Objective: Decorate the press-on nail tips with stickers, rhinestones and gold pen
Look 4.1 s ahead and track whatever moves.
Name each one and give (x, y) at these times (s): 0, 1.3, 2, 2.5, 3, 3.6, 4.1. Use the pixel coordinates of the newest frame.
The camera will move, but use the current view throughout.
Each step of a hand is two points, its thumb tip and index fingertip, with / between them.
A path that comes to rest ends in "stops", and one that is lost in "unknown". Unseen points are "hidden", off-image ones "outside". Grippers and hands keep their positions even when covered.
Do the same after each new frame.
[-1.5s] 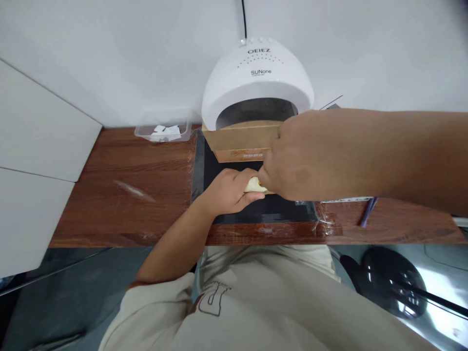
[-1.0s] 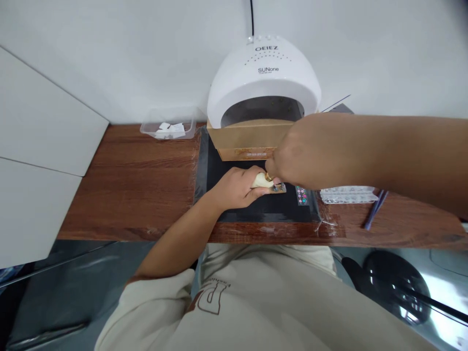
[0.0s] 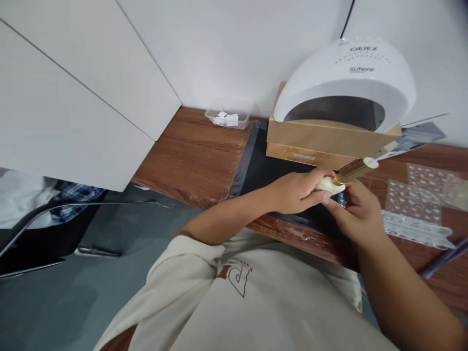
cream gel polish bottle: (331, 185) (315, 214) hidden hidden hidden (312, 215) (312, 217)
gold ribbed brush cap: (356, 170) hidden hidden hidden hidden hidden (320, 212)
left hand: (330, 195)/(335, 176) (328, 213)/(318, 208) (325, 211)/(311, 213) (302, 205)/(300, 212) (315, 215)/(317, 213) (328, 216)/(299, 208) (327, 217)/(310, 216)
right hand: (321, 198)/(324, 186) (306, 217)/(309, 213) (309, 214)/(309, 214) (309, 215)/(306, 213) (304, 216)/(305, 212) (304, 218)/(306, 216) (306, 218)/(308, 217)

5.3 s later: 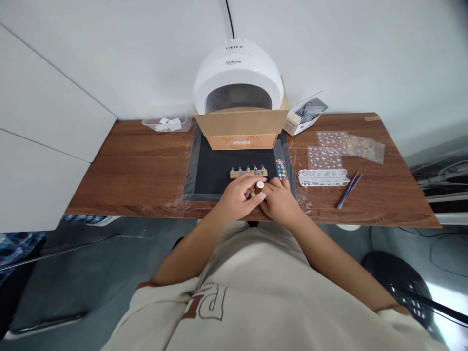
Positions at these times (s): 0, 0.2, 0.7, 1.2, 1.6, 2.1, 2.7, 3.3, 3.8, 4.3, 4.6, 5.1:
cream gel polish bottle: (255, 195) (255, 195) (256, 194) (257, 194) (256, 196) (258, 196) (261, 206) (241, 181) (226, 163) stops
gold ribbed brush cap: (259, 187) (259, 189) (260, 189) (261, 189) (261, 190) (266, 190) (268, 201) (247, 164) (233, 153) (230, 156) (232, 153) (243, 148)
left hand: (264, 193)/(264, 185) (268, 192)/(257, 191) (252, 202)/(256, 190) (257, 199)/(257, 194) (257, 200)/(256, 196) (258, 201)/(260, 195) (264, 214)/(262, 206) (242, 189)/(240, 182) (229, 168)/(227, 165) (225, 168)/(225, 165) stops
right hand: (257, 196)/(259, 195) (258, 196)/(260, 197) (256, 199)/(260, 197) (257, 199)/(261, 199) (264, 204)/(263, 186) (266, 204)/(265, 186) (266, 204)/(261, 197) (243, 167)/(238, 162) (229, 157)/(228, 153) (227, 160)/(226, 157) (231, 156)/(228, 152) (244, 150)/(241, 146)

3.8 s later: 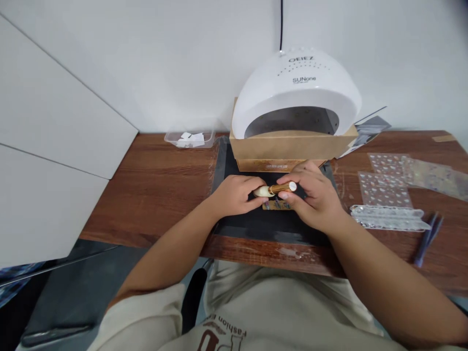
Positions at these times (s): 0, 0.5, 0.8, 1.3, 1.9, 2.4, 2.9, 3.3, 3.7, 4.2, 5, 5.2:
cream gel polish bottle: (263, 192) (257, 192) (259, 192) (256, 191) (251, 185) stops
gold ribbed brush cap: (283, 188) (275, 189) (281, 188) (296, 182) (284, 188) (281, 190) (281, 191) (283, 184) (284, 183) (283, 184) (286, 182) (282, 189)
left hand: (268, 200)/(263, 194) (261, 198)/(258, 192) (261, 198)/(259, 193) (256, 197)/(255, 192) (252, 192)/(251, 186) stops
right hand: (278, 194)/(275, 187) (271, 195)/(269, 189) (280, 193)/(276, 187) (297, 185)/(292, 178) (278, 191)/(280, 190) (275, 194)/(278, 192) (275, 192)/(277, 192) (278, 185)/(279, 187) (278, 184)/(280, 184) (277, 184)/(279, 185) (281, 182)/(283, 185) (276, 190)/(279, 192)

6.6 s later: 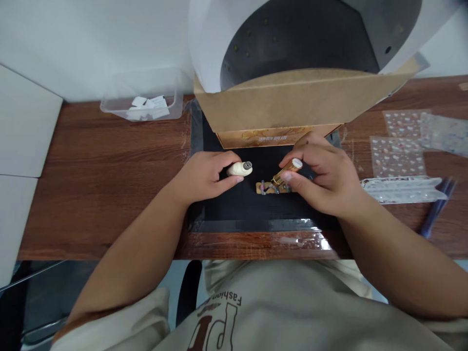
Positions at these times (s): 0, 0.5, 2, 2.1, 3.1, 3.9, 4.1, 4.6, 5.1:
cream gel polish bottle: (239, 169) (239, 169) (243, 173) (244, 173) (244, 177) (244, 177) (243, 175) stops
gold ribbed brush cap: (288, 172) (290, 174) (317, 159) (308, 160) (276, 168) (312, 153) (301, 161) (303, 155) (299, 155)
right hand: (280, 175)/(282, 175) (282, 177)/(284, 179) (314, 166)/(301, 155) (310, 168)/(303, 156) (266, 175)/(265, 168) (312, 151)/(304, 150) (297, 158)/(296, 162) (295, 155)/(296, 161) (293, 155)/(295, 158)

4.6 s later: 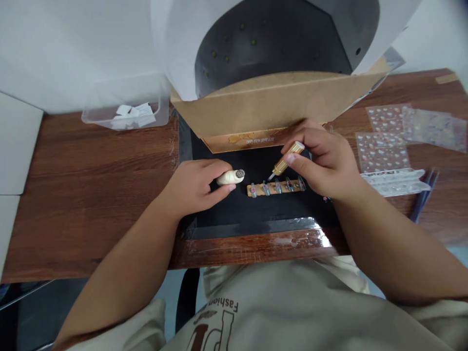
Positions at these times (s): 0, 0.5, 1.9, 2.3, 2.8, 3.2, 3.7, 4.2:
gold ribbed brush cap: (289, 158) (285, 158) (283, 163) (284, 165) (285, 167) (284, 172) (287, 166) (302, 162)
right hand: (281, 159)/(282, 163) (280, 158)/(282, 161) (277, 164)/(280, 168) (278, 165)/(280, 169) (278, 168)/(281, 172) (277, 172)/(280, 176) (279, 169)/(281, 171) (304, 168)/(296, 158)

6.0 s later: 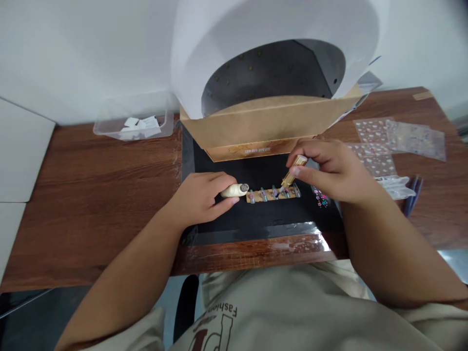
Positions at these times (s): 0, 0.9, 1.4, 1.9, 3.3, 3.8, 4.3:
gold ribbed brush cap: (295, 171) (293, 164) (294, 161) (292, 164) (288, 170) (301, 167) (282, 177)
right hand: (288, 170)/(293, 176) (287, 163)/(292, 169) (289, 160)/(294, 166) (287, 165)/(290, 168) (286, 170)/(286, 174) (300, 169)/(295, 164) (279, 185)/(275, 178)

